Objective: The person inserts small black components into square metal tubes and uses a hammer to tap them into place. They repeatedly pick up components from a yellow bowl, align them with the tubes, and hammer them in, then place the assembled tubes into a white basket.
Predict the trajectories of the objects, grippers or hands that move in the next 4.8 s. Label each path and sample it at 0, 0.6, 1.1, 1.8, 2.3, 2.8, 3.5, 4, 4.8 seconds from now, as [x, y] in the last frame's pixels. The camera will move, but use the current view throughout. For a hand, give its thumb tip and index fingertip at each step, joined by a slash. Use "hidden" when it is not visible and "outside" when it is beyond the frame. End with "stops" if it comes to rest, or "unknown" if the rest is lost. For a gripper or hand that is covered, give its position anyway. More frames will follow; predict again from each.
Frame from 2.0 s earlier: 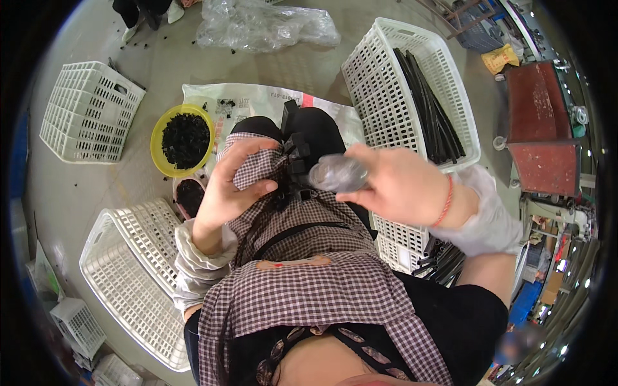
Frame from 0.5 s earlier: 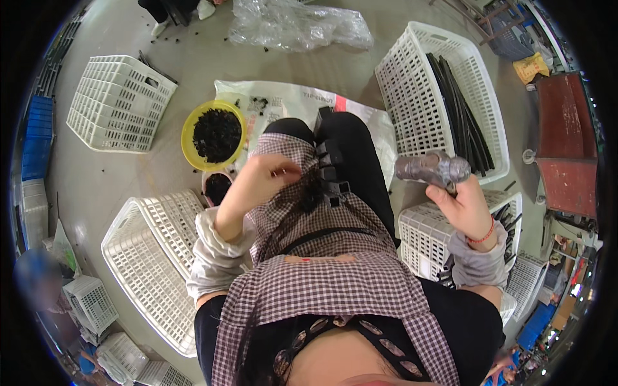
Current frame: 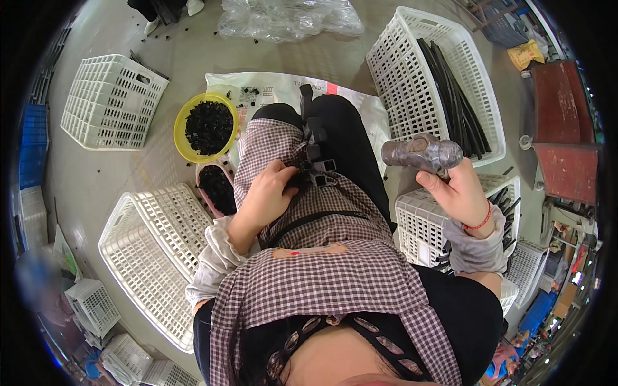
ball-peen hammer: [423, 155] [424, 161] [421, 160] [421, 160] [399, 172] [344, 156] [411, 153] [420, 145] [415, 149]
small black end cap: hidden [290, 178] [301, 174] [329, 165] [319, 159] [319, 159] hidden hidden hidden
left hand: [293, 189]/[297, 173] [285, 190]/[283, 177] [296, 183]/[297, 164] [320, 177]/[327, 158] [294, 177]/[291, 156] [307, 192]/[306, 174] [314, 168]/[333, 152] [335, 171]/[339, 148] [289, 193]/[295, 181]
right hand: [416, 176]/[412, 149] [416, 182]/[413, 159] [413, 184]/[410, 157] [413, 184]/[411, 156] [394, 200]/[399, 168] [356, 183]/[380, 157] [397, 189]/[400, 148] [410, 170]/[407, 145] [409, 166]/[406, 147]

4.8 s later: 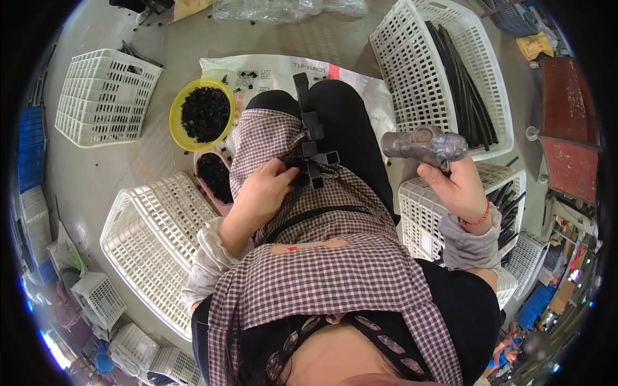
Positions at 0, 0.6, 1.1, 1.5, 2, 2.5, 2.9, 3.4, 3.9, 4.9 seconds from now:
ball-peen hammer: [425, 148] [421, 150] [418, 152] [419, 156] [420, 161] [409, 174] [347, 139] [416, 157] [418, 167] [418, 168]
small black end cap: hidden [271, 171] [300, 162] [329, 155] stops
small black end cap: hidden hidden hidden hidden hidden hidden hidden hidden [281, 181] [310, 180]
left hand: [288, 186]/[295, 174] [270, 177]/[274, 158] [307, 159]/[335, 148] [320, 177]/[339, 136] [327, 167]/[326, 147] [299, 172]/[280, 142] [303, 181]/[298, 167] [299, 185]/[301, 173] [277, 189]/[281, 174] [315, 191]/[308, 171]
right hand: [418, 167]/[414, 144] [413, 172]/[408, 145] [412, 175]/[407, 147] [412, 180]/[407, 151] [412, 187]/[408, 153] [404, 207]/[409, 158] [359, 173]/[374, 139] [406, 184]/[405, 151] [409, 192]/[408, 161] [410, 193]/[408, 161]

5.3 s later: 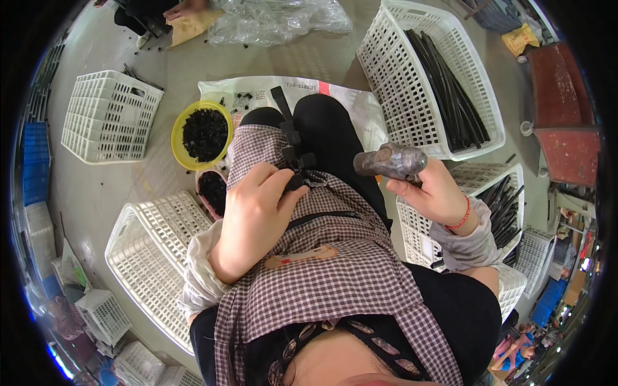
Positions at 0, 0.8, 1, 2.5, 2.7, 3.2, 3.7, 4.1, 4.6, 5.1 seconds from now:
ball-peen hammer: [391, 163] [353, 189] [312, 159] [387, 146] [390, 143] [376, 143] [362, 147] hidden hidden hidden
bundle of black square metal tubes: [295, 152] [295, 152] [295, 152] [295, 152] [295, 152] [296, 151] [302, 159] [302, 159] [269, 137] [277, 143]
left hand: [298, 191]/[290, 175] [288, 200]/[271, 172] [289, 196]/[278, 176] [254, 160]/[247, 142] [216, 151]/[182, 119] [247, 201]/[291, 109] [323, 171]/[314, 140] [328, 173]/[315, 136] [297, 154]/[280, 132] [301, 150]/[292, 139]
right hand: [386, 189]/[380, 158] [335, 214]/[347, 172] [318, 186]/[334, 153] [382, 152]/[386, 158] [384, 149]/[386, 154] [368, 156]/[374, 154] [350, 158]/[353, 155] [360, 135]/[364, 117] [272, 159]/[279, 116] [291, 168]/[286, 124]

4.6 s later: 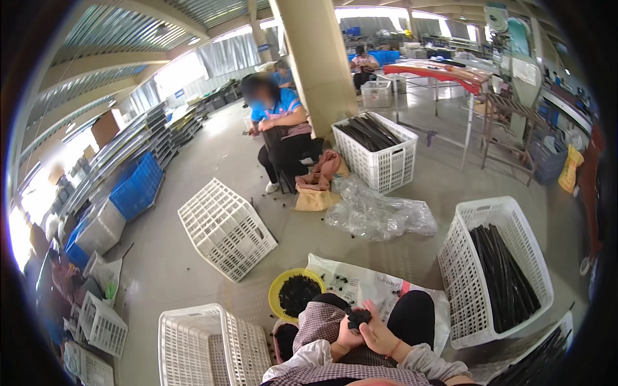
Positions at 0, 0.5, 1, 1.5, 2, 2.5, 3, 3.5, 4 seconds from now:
bundle of black square metal tubes: [358, 317] [363, 321] [318, 321] [360, 305] [433, 287] [353, 309] [381, 314] [395, 319] [405, 318]
left hand: [373, 333]/[366, 316] [378, 330]/[374, 322] [354, 329]/[320, 301] [271, 353]/[251, 315] [332, 293]/[356, 285] [374, 335]/[351, 291] [387, 338]/[368, 288] [393, 343]/[377, 292] [390, 338]/[384, 300]
right hand: [358, 331]/[370, 305] [368, 339]/[373, 311] [388, 302]/[351, 314] [456, 269]/[438, 246] [467, 281]/[476, 267] [352, 323]/[358, 301] [384, 302]/[367, 300] [400, 313]/[384, 305] [407, 305]/[391, 296]

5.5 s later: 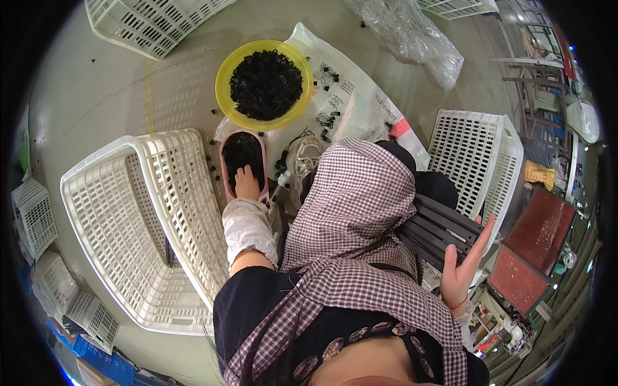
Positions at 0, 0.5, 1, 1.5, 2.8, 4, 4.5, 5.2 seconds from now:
ball-peen hammer: hidden hidden hidden hidden [498, 214] [495, 234] [509, 253] [488, 247]
handful of small black end caps: hidden [238, 188] [235, 187] [385, 202] [459, 231] [406, 208] [423, 228] [451, 233]
left hand: [255, 176]/[247, 165] [231, 174]/[234, 172] [227, 174]/[234, 166] [396, 204]/[402, 192] [458, 235]/[477, 220] [421, 184]/[429, 191] [445, 217]/[434, 211] [454, 240]/[469, 225]
right hand: [453, 246]/[493, 218] [446, 243]/[490, 215] [458, 249]/[481, 208] [377, 205]/[379, 208] [479, 239]/[482, 225] [492, 264]/[500, 258] [500, 283]/[501, 270] [483, 274]/[479, 266]

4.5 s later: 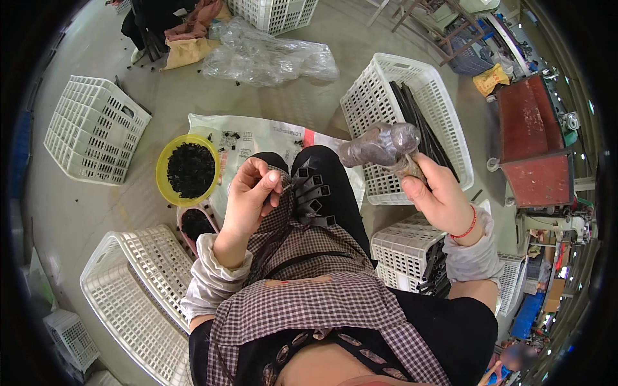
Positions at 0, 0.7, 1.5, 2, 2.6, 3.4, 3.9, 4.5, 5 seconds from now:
ball-peen hammer: [382, 148] [385, 165] [368, 166] [358, 139] [360, 137] [373, 128] [382, 170] [383, 177] [384, 177]
handful of small black end caps: [263, 193] [278, 180] [264, 183] [263, 185] [263, 187] [262, 206] [263, 208] [269, 196] [293, 191]
left hand: [275, 172]/[265, 175] [301, 184]/[300, 161] [288, 189]/[287, 156] [302, 183]/[300, 166] [287, 194]/[282, 165] [259, 179]/[275, 183] [274, 188]/[283, 182] [295, 197]/[294, 178] [307, 189]/[310, 168]
right hand: [401, 183]/[404, 171] [402, 193]/[402, 190] [388, 199]/[395, 186] [384, 184]/[395, 165] [387, 179]/[393, 159] [397, 176]/[402, 163] [397, 201]/[403, 196] [399, 206]/[399, 201] [400, 205]/[400, 200]

